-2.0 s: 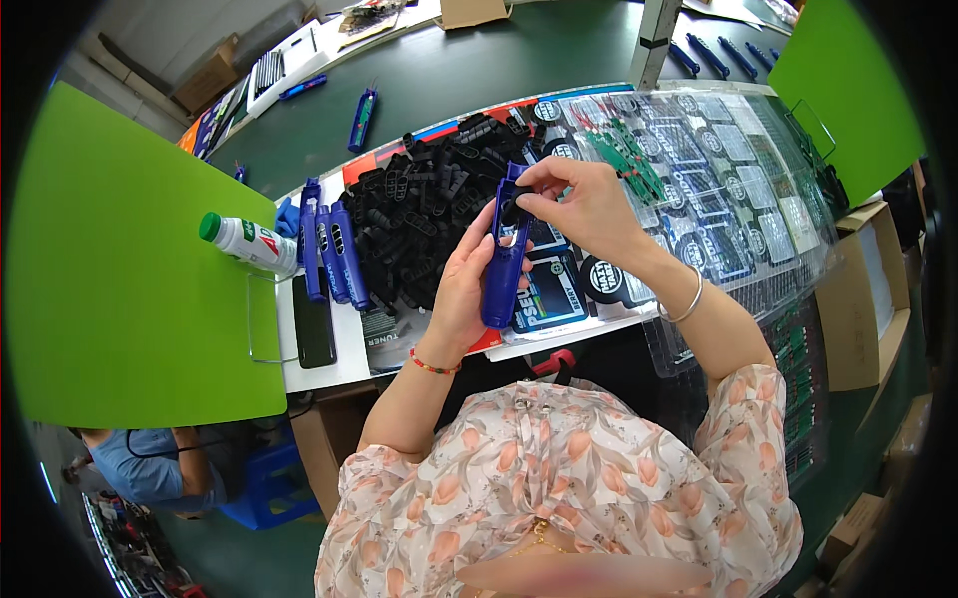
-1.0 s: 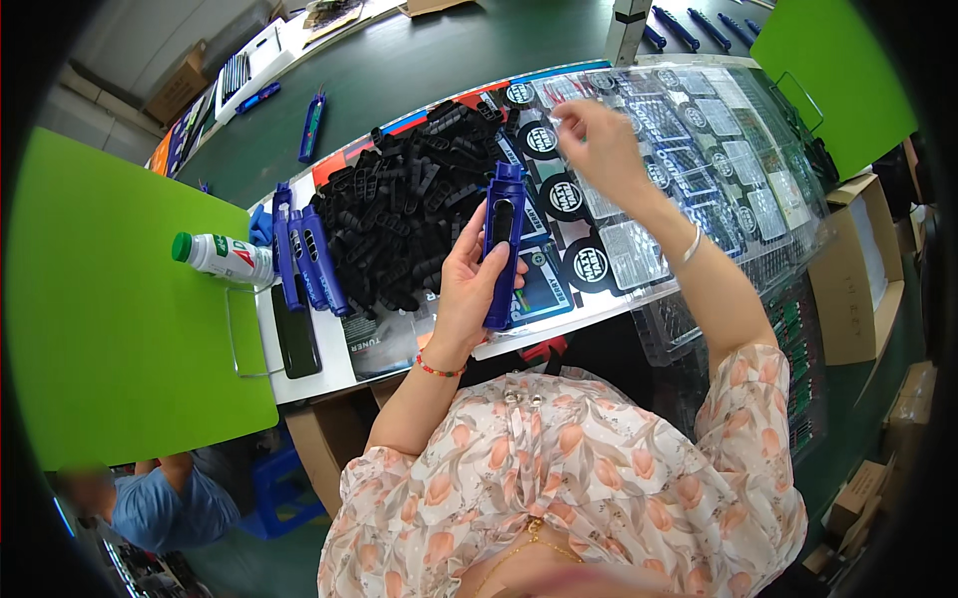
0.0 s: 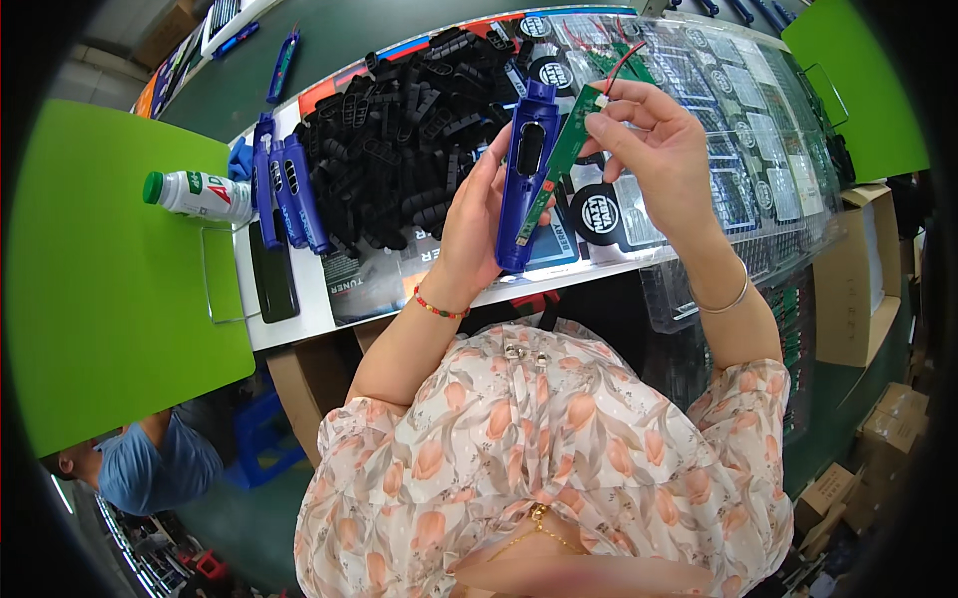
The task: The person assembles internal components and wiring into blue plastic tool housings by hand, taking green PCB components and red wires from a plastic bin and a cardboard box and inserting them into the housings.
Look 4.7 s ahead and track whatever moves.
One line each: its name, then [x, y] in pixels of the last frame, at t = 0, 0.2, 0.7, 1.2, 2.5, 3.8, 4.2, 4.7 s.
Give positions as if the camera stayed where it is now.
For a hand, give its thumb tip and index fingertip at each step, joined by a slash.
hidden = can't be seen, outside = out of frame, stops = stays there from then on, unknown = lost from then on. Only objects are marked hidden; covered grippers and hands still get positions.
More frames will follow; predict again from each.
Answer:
blue plastic housing: [525, 176] [521, 176] [527, 184] [531, 189] [456, 74] [345, 34] stops
blue plastic housing: hidden hidden hidden hidden outside outside [547, 1] outside
green circuit board with red wire: [563, 155] [540, 180] [530, 186] [531, 189] [457, 57] [345, 33] stops
left hand: [490, 149]/[519, 123] [489, 149]/[516, 122] [508, 161]/[524, 126] [511, 163]/[530, 130] [458, 67]/[445, 29] outside [517, 4]/outside outside
right hand: [592, 117]/[588, 87] [567, 144]/[562, 115] [557, 148]/[551, 123] [555, 154]/[554, 130] [578, 122]/[590, 65] [631, 123]/[628, 119] [517, 138]/[504, 114] [545, 144]/[539, 123]

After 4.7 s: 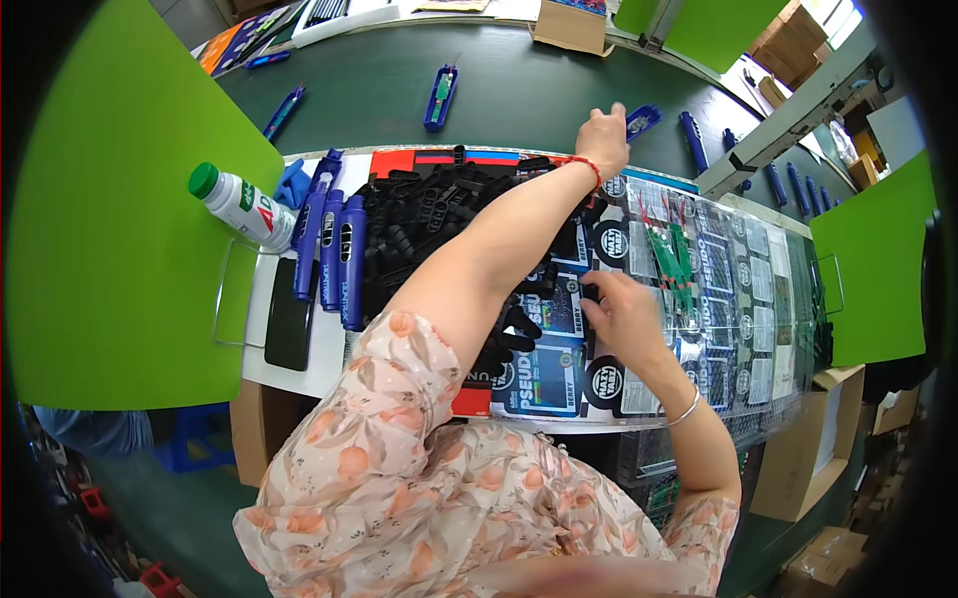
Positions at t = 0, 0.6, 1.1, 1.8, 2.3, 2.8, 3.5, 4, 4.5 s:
blue plastic housing: [635, 127] [600, 263] [611, 306] [621, 310] [622, 316] [603, 305] [614, 323] [626, 331] [599, 222]
green circuit board with red wire: hidden hidden hidden hidden [687, 247] [679, 311] [635, 342] [628, 333] [606, 210]
black button strip: [590, 292] [621, 237] [619, 268] [590, 272] [590, 271] [583, 264] [590, 268] hidden hidden
left hand: [617, 144]/[613, 117] [591, 291]/[590, 242] [588, 313]/[592, 258] [576, 308]/[581, 261] [569, 286]/[580, 255] [558, 272]/[574, 246] [564, 279]/[585, 251] [570, 282]/[591, 256] [552, 195]/[549, 156]
right hand: [587, 303]/[590, 284] [636, 246]/[642, 232] [611, 278]/[624, 259] [664, 257]/[675, 236] [679, 238]/[688, 233] [691, 251]/[697, 223] [619, 278]/[618, 252] [614, 280]/[615, 253] [643, 250]/[652, 221]

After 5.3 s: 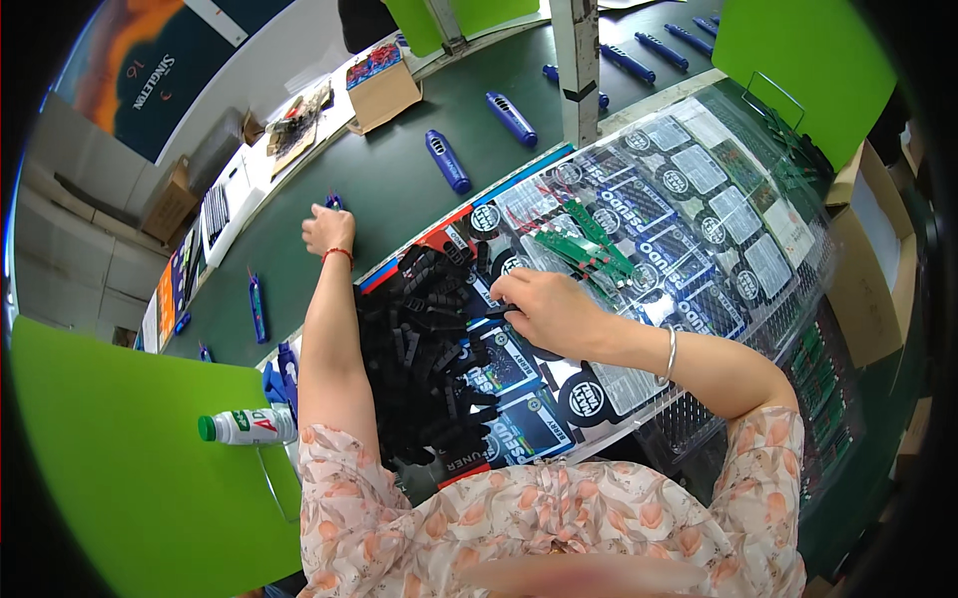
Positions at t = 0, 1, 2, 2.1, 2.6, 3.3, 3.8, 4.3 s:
blue plastic housing: [335, 206] [242, 344] stops
blue plastic housing: [446, 160] [449, 293] [461, 349] [463, 350] [451, 358] [422, 363] [422, 371] [426, 378]
green circuit board with red wire: hidden hidden hidden hidden hidden [342, 503] [373, 454] [381, 445]
black button strip: [498, 306] [448, 272] [464, 321] [467, 321] [458, 319] [434, 311] [442, 310] [449, 311]
left hand: [336, 211]/[325, 205] [457, 321]/[436, 263] [468, 359]/[454, 315] [470, 359]/[457, 313] [434, 348]/[450, 312] [417, 345]/[429, 307] [423, 346]/[433, 306] [430, 346]/[440, 306]
right hand: [509, 311]/[502, 300] [455, 261]/[458, 241] [503, 244]/[503, 234] [550, 194]/[553, 191] [574, 184]/[577, 185] [514, 247]/[505, 208] [463, 312]/[458, 282] [459, 316]/[452, 289]

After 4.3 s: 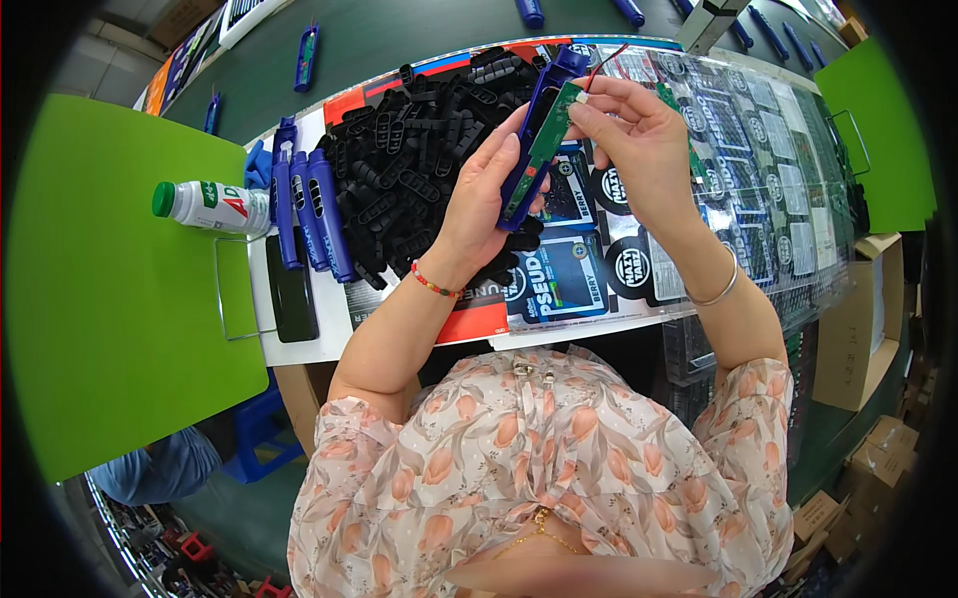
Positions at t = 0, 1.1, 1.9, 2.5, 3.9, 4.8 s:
blue plastic housing: [537, 141] [540, 120] [376, 16] [286, 49] stops
blue plastic housing: [530, 10] [530, 10] [530, 10] outside [600, 128] [552, 121]
green circuit board with red wire: [545, 145] [542, 113] [377, 15] [286, 47] stops
black button strip: hidden hidden hidden [578, 92] [561, 116] [547, 102]
left hand: [512, 133]/[527, 105] [529, 141]/[521, 100] [361, 38]/[346, 33] outside [528, 140]/[537, 105] [509, 127]/[531, 97]
right hand: [578, 107]/[574, 82] [572, 93]/[609, 42] [553, 135]/[549, 127] [588, 103]/[584, 84] [658, 89]/[662, 80] [598, 100]/[592, 72]

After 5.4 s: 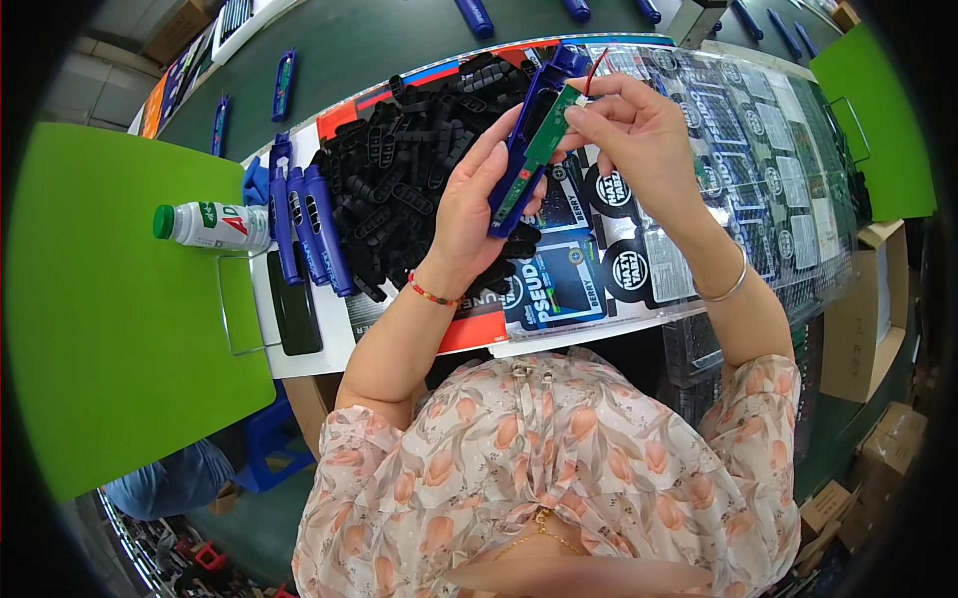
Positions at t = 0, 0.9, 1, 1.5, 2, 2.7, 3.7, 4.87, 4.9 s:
blue plastic housing: [531, 144] [380, 18] [371, 22] [348, 28] [244, 107] stops
blue plastic housing: [473, 13] [473, 13] [473, 13] [473, 13] outside [539, 113] [549, 135] [502, 137] [501, 137]
green circuit board with red wire: [540, 147] [378, 11] [374, 12] [348, 26] [244, 106] stops
green circuit board with red wire: hidden hidden hidden hidden hidden hidden [662, 127] [525, 147] [524, 147]
black button strip: hidden hidden hidden hidden [599, 88] [527, 98] [529, 117] [522, 108] [522, 108]
left hand: [500, 139]/[523, 106] [374, 38]/[372, 18] [367, 35]/[366, 20] [349, 53]/[343, 48] [441, 15]/outside [494, 116]/[512, 87] [495, 137]/[512, 108] [484, 136]/[504, 102] [484, 136]/[504, 102]
right hand: [572, 111]/[565, 86] [526, 168]/[528, 167] [523, 184]/[530, 173] [541, 213]/[519, 189] [591, 96]/[592, 73] [533, 94]/[541, 74] [656, 93]/[654, 83] [553, 103]/[556, 81] [553, 103]/[556, 81]

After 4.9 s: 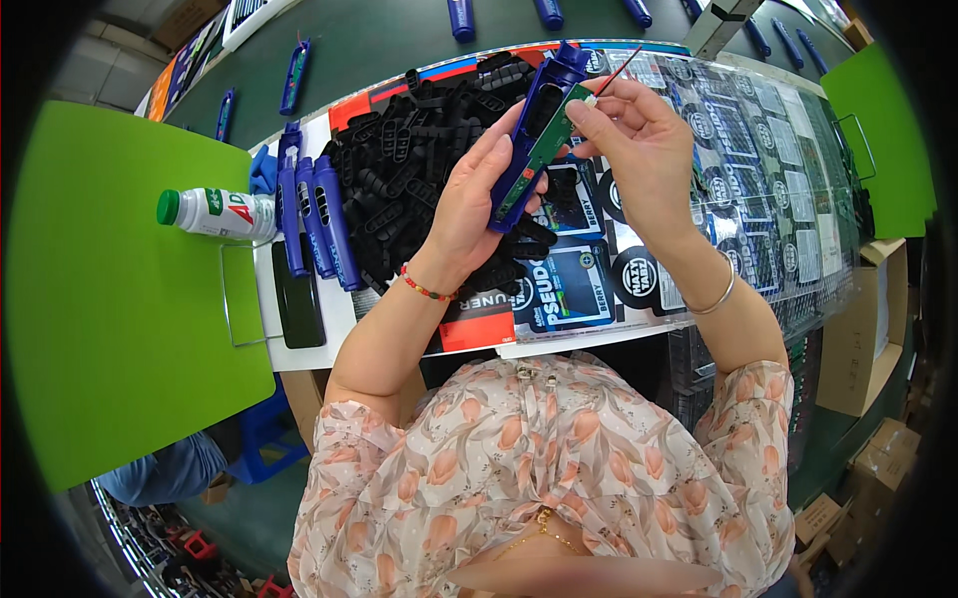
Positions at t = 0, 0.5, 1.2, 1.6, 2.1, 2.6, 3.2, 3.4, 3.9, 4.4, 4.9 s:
blue plastic housing: [533, 138] [535, 144] [534, 144] [536, 146] [537, 140] [514, 99] [474, 97] [388, 52] [275, 81] [288, 81] [288, 81]
blue plastic housing: [461, 16] [461, 16] [461, 16] [461, 16] [461, 16] [461, 16] [461, 16] [461, 16] [461, 16] outside [445, 95]
green circuit board with red wire: [545, 148] [543, 150] [542, 149] [546, 152] [541, 139] [519, 95] [478, 82] [391, 41] [275, 76] [288, 78] [288, 78]
black button strip: hidden hidden hidden hidden hidden hidden hidden hidden hidden [516, 128] [536, 63]
left hand: [503, 134]/[524, 102] [508, 135]/[527, 106] [495, 128]/[529, 105] [501, 131]/[528, 106] [525, 143]/[531, 109] [512, 116]/[505, 76] [471, 108]/[469, 62] [399, 68]/[391, 30] [290, 74]/[286, 63] [366, 48]/[347, 29] [421, 87]/[448, 69]
right hand: [576, 106]/[579, 84] [571, 105]/[576, 92] [568, 110]/[575, 104] [570, 107]/[574, 96] [559, 111]/[569, 89] [551, 87]/[556, 65] [512, 81]/[557, 17] [541, 94]/[559, 41] [540, 151]/[536, 133] [523, 146]/[520, 127] [540, 73]/[539, 48]

